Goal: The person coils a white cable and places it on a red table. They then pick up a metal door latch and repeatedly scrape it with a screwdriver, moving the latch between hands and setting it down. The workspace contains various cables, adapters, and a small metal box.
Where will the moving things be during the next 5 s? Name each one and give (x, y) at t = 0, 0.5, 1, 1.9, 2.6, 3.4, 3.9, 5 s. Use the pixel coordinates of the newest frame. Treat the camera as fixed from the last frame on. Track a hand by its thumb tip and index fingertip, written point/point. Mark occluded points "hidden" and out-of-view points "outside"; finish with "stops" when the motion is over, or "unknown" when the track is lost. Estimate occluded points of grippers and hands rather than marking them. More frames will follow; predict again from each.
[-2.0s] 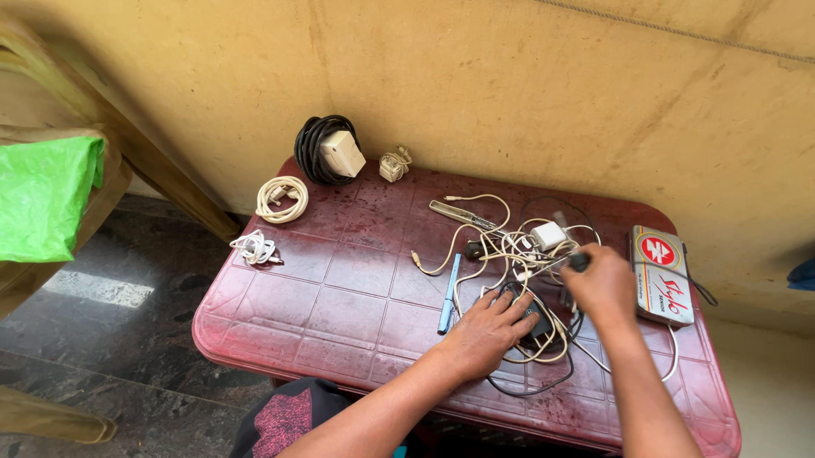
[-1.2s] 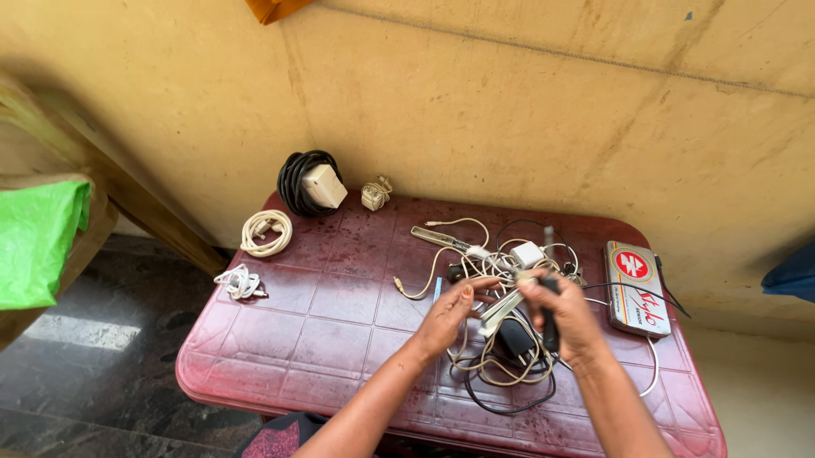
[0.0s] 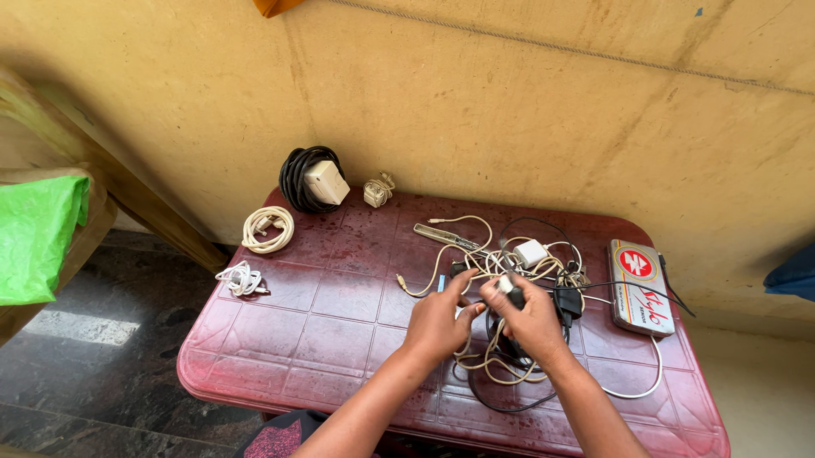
metal hinged door latch: (504, 288) (530, 294) (454, 271) (413, 283) (428, 287) (420, 279) (412, 277) (420, 267)
black-handled screwdriver: (514, 295) (562, 298) (494, 329) (466, 320) (470, 318) (459, 325) (438, 318) (461, 303)
left hand: (482, 306)/(474, 269) (493, 338)/(507, 284) (421, 258)/(437, 251) (402, 242)/(419, 255) (426, 254)/(440, 267) (421, 252)/(437, 264) (409, 242)/(426, 263) (423, 256)/(427, 258)
right hand: (489, 289)/(487, 289) (590, 263)/(566, 269) (499, 287)/(487, 299) (457, 334)/(458, 297) (463, 328)/(460, 299) (464, 315)/(437, 317) (433, 331)/(438, 307) (463, 305)/(461, 288)

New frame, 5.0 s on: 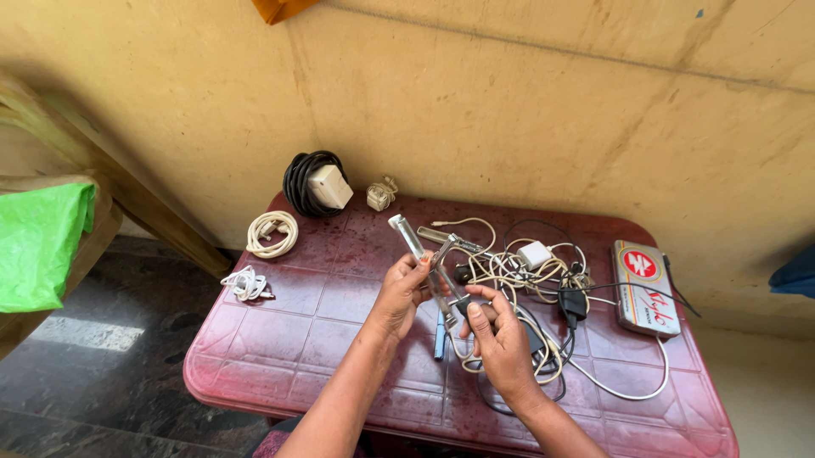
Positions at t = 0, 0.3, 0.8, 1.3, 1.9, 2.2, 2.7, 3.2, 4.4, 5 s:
metal hinged door latch: (425, 270) (419, 266) (438, 270) (435, 273) (437, 267) (434, 268) (431, 270) (442, 276) stops
black-handled screwdriver: (466, 307) (464, 301) (476, 300) (467, 293) (466, 301) (461, 304) (447, 314) (449, 328) (473, 298) (468, 297)
left hand: (428, 259)/(432, 261) (430, 260)/(432, 263) (451, 271)/(455, 275) (451, 276)/(452, 280) (441, 268)/(454, 272) (441, 266)/(458, 270) (435, 265)/(448, 274) (438, 269)/(453, 286) (460, 285)/(459, 280) (457, 285)/(454, 283)
right hand: (468, 308)/(466, 291) (463, 324)/(475, 303) (499, 297)/(469, 307) (480, 310)/(477, 303) (474, 311)/(460, 303) (459, 327)/(470, 304) (460, 321)/(443, 317) (450, 339)/(447, 329) (484, 307)/(473, 299) (465, 318)/(472, 303)

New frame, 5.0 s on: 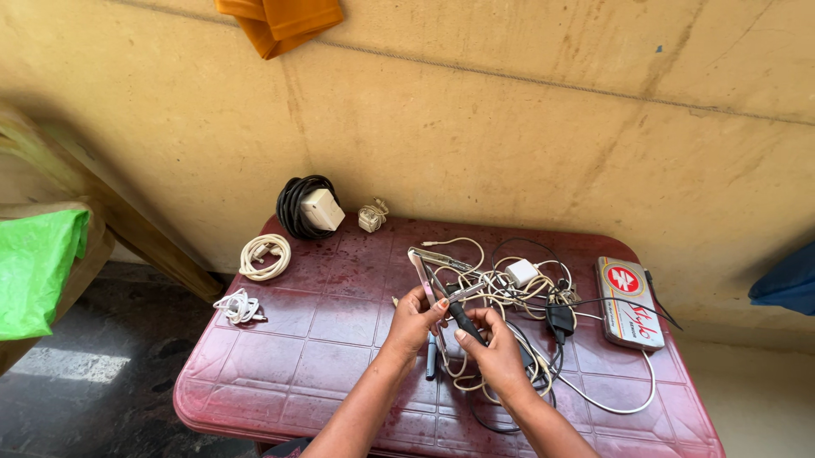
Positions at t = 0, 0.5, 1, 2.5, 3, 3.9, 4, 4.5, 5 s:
metal hinged door latch: (429, 295) (426, 296) (415, 291) (414, 298) (392, 298) (375, 285) (392, 294) (422, 332) (372, 292)
black-handled screwdriver: (458, 313) (458, 317) (457, 325) (482, 307) (483, 325) (479, 321) (476, 318) (463, 322) (478, 316)
left hand: (447, 302)/(444, 299) (443, 298)/(442, 296) (431, 290)/(432, 289) (419, 284)/(423, 294) (383, 262)/(395, 271) (341, 254)/(368, 267) (361, 258)/(388, 273) (409, 280)/(432, 291) (337, 253)/(360, 260)
right hand: (455, 333)/(462, 319) (468, 325)/(460, 330) (469, 324)/(450, 338) (483, 317)/(485, 296) (493, 332)/(488, 317) (483, 333)/(483, 314) (481, 332)/(481, 310) (464, 335)/(460, 310) (491, 321)/(477, 310)

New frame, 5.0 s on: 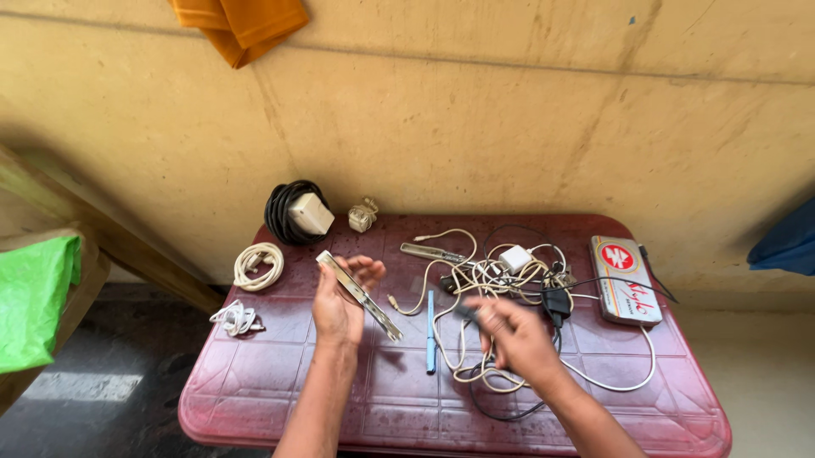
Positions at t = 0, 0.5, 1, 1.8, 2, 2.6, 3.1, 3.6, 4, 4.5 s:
metal hinged door latch: (360, 296) (401, 315) (421, 283) (414, 270) (419, 274) (421, 285) (413, 298) (425, 288) (421, 287) (427, 295)
black-handled screwdriver: (466, 310) (455, 324) (471, 313) (464, 314) (463, 317) (456, 323) (462, 310) (489, 285) (470, 312) (464, 320)
left hand: (321, 262)/(345, 267) (352, 272)/(375, 278) (418, 290)/(445, 297) (400, 280)/(419, 296) (406, 285)/(422, 296) (407, 292)/(427, 306) (402, 291)/(416, 278) (407, 296)/(424, 293) (403, 294)/(419, 289) (411, 300)/(425, 297)
right hand: (479, 314)/(466, 304) (437, 335)/(441, 338) (446, 323)/(452, 319) (465, 328)/(458, 303) (465, 331)/(457, 307) (465, 325)/(456, 310) (475, 313)/(462, 303) (500, 291)/(492, 281) (475, 320)/(474, 303) (466, 329)/(465, 312)

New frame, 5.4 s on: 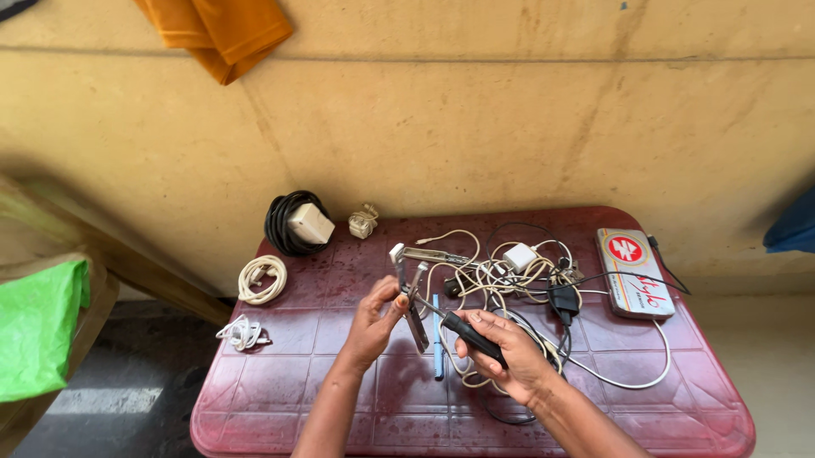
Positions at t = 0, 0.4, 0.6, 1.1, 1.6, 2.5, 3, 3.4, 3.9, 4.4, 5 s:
metal hinged door latch: (410, 296) (414, 301) (408, 301) (389, 308) (416, 294) (416, 289) (397, 296) (401, 301) (414, 307) (421, 309) (362, 285)
black-handled screwdriver: (456, 324) (450, 326) (451, 331) (434, 352) (446, 325) (441, 328) (452, 336) (445, 333) (453, 329) (463, 314) (457, 336)
left hand: (410, 299)/(413, 300) (406, 292)/(420, 302) (405, 292)/(417, 302) (371, 282)/(394, 290) (418, 293)/(428, 300) (425, 296)/(430, 301) (401, 285)/(407, 291) (399, 289)/(408, 295) (410, 291)/(420, 300) (420, 295)/(427, 301) (351, 270)/(369, 274)
right hand: (477, 317)/(456, 319) (450, 335)/(461, 330) (448, 341)/(460, 332) (449, 346)/(443, 352) (447, 342)/(451, 331) (450, 330)/(440, 337) (434, 344)/(441, 356) (450, 342)/(440, 316) (453, 340)/(445, 313) (462, 327)/(457, 300) (457, 350)/(446, 323)

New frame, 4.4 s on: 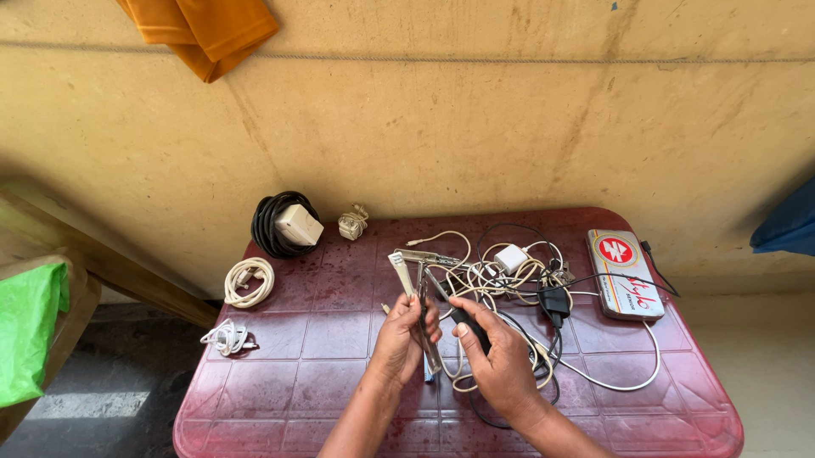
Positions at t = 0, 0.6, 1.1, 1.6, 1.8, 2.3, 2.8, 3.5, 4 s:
metal hinged door latch: (416, 309) (356, 285) (408, 298) (375, 291) (377, 288) (392, 299) (415, 303) (356, 292) (388, 298)
black-handled screwdriver: (460, 314) (453, 336) (447, 341) (465, 338) (488, 299) (443, 339) (447, 341) (444, 367) (439, 346)
left hand: (415, 294)/(422, 300) (345, 269)/(363, 274) (398, 283)/(416, 293) (368, 273)/(384, 274) (373, 275)/(390, 276) (377, 272)/(401, 291) (417, 291)/(428, 302) (331, 266)/(354, 281) (375, 272)/(393, 292)
right hand: (458, 328)/(453, 300) (453, 351)/(442, 324) (447, 353)/(437, 325) (460, 346)/(452, 322) (484, 313)/(483, 287) (438, 352)/(434, 325) (448, 354)/(439, 329) (442, 376)/(431, 357) (436, 358)/(431, 336)

